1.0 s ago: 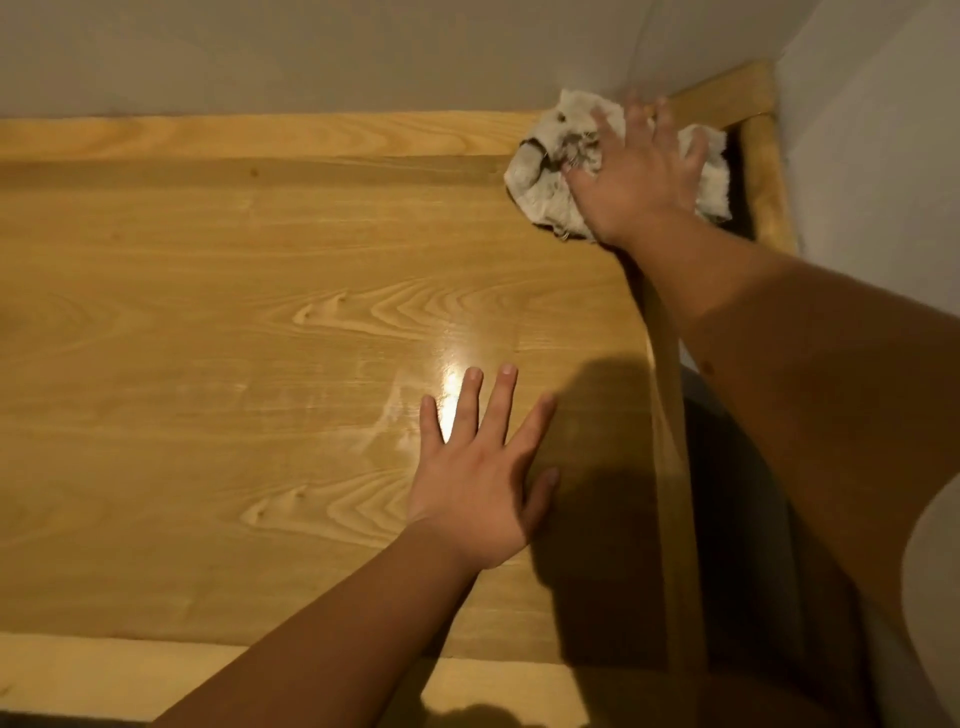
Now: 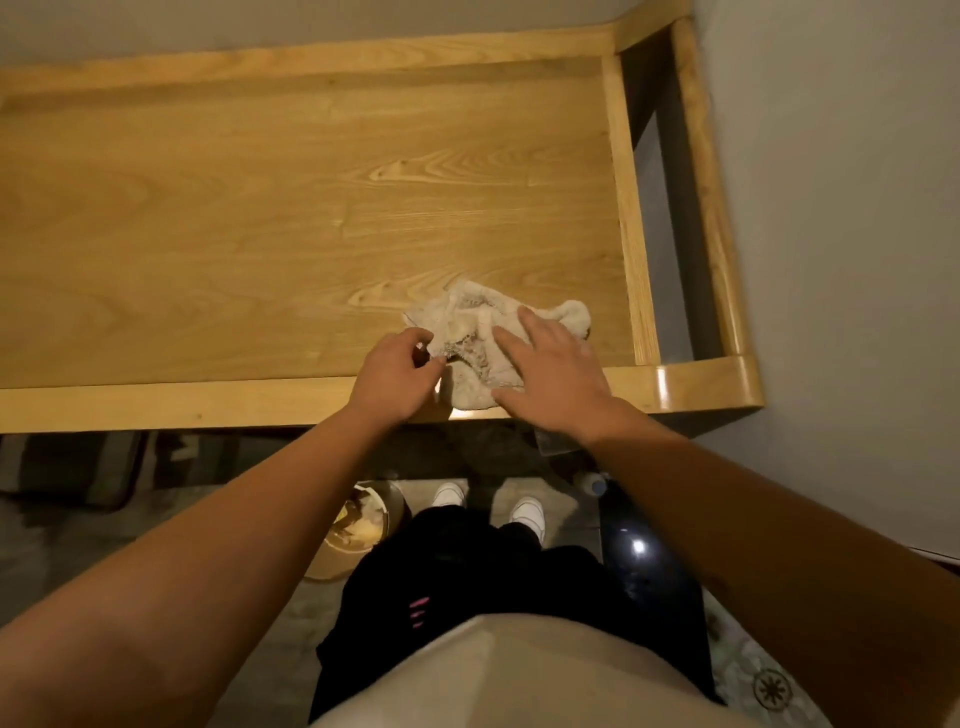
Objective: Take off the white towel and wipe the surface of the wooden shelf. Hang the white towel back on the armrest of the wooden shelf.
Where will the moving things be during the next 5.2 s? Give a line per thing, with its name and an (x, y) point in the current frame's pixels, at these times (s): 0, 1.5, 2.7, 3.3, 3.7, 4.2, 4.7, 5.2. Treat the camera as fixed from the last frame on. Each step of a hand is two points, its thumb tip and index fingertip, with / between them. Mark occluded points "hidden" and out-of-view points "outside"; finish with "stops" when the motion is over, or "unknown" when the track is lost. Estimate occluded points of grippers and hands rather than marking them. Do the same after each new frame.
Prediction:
white towel: (483, 338) (523, 350) (11, 551) outside outside outside outside outside
left hand: (440, 356)/(428, 333) (467, 332)/(460, 333) outside outside outside outside outside outside
right hand: (493, 391)/(496, 327) (572, 312)/(574, 313) (96, 453)/(148, 479) outside outside outside outside outside

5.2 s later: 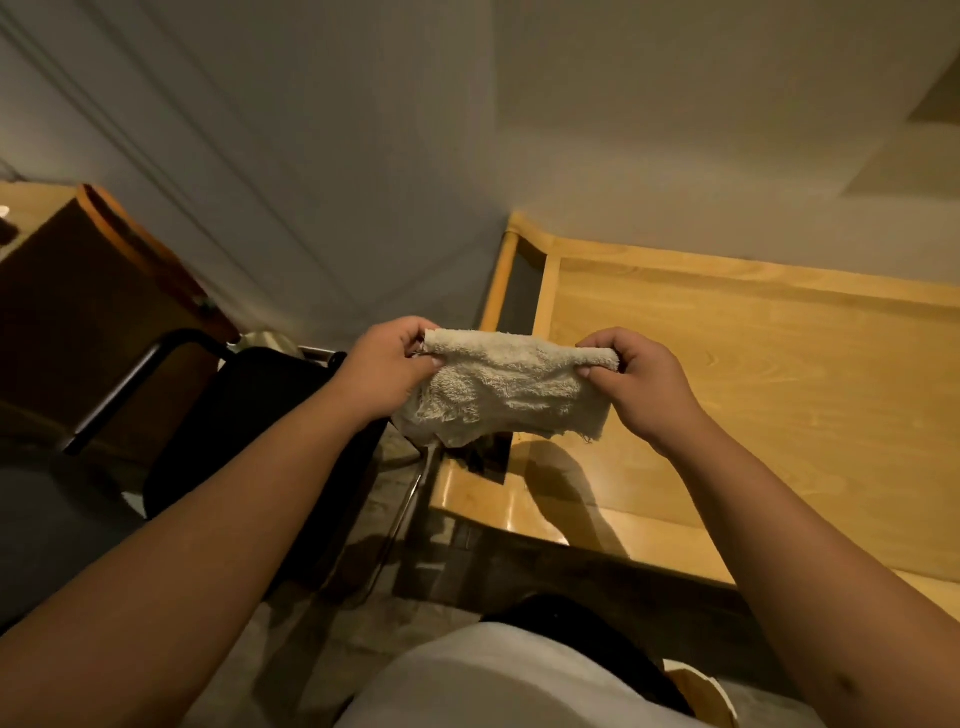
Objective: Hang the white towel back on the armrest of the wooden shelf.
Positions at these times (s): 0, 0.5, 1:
white towel: (507, 384) (494, 301) (494, 295)
left hand: (439, 362)/(449, 343) (445, 281)/(451, 270) (464, 260)/(469, 252)
right hand: (580, 369)/(576, 355) (555, 290)/(553, 279) (542, 273)/(541, 268)

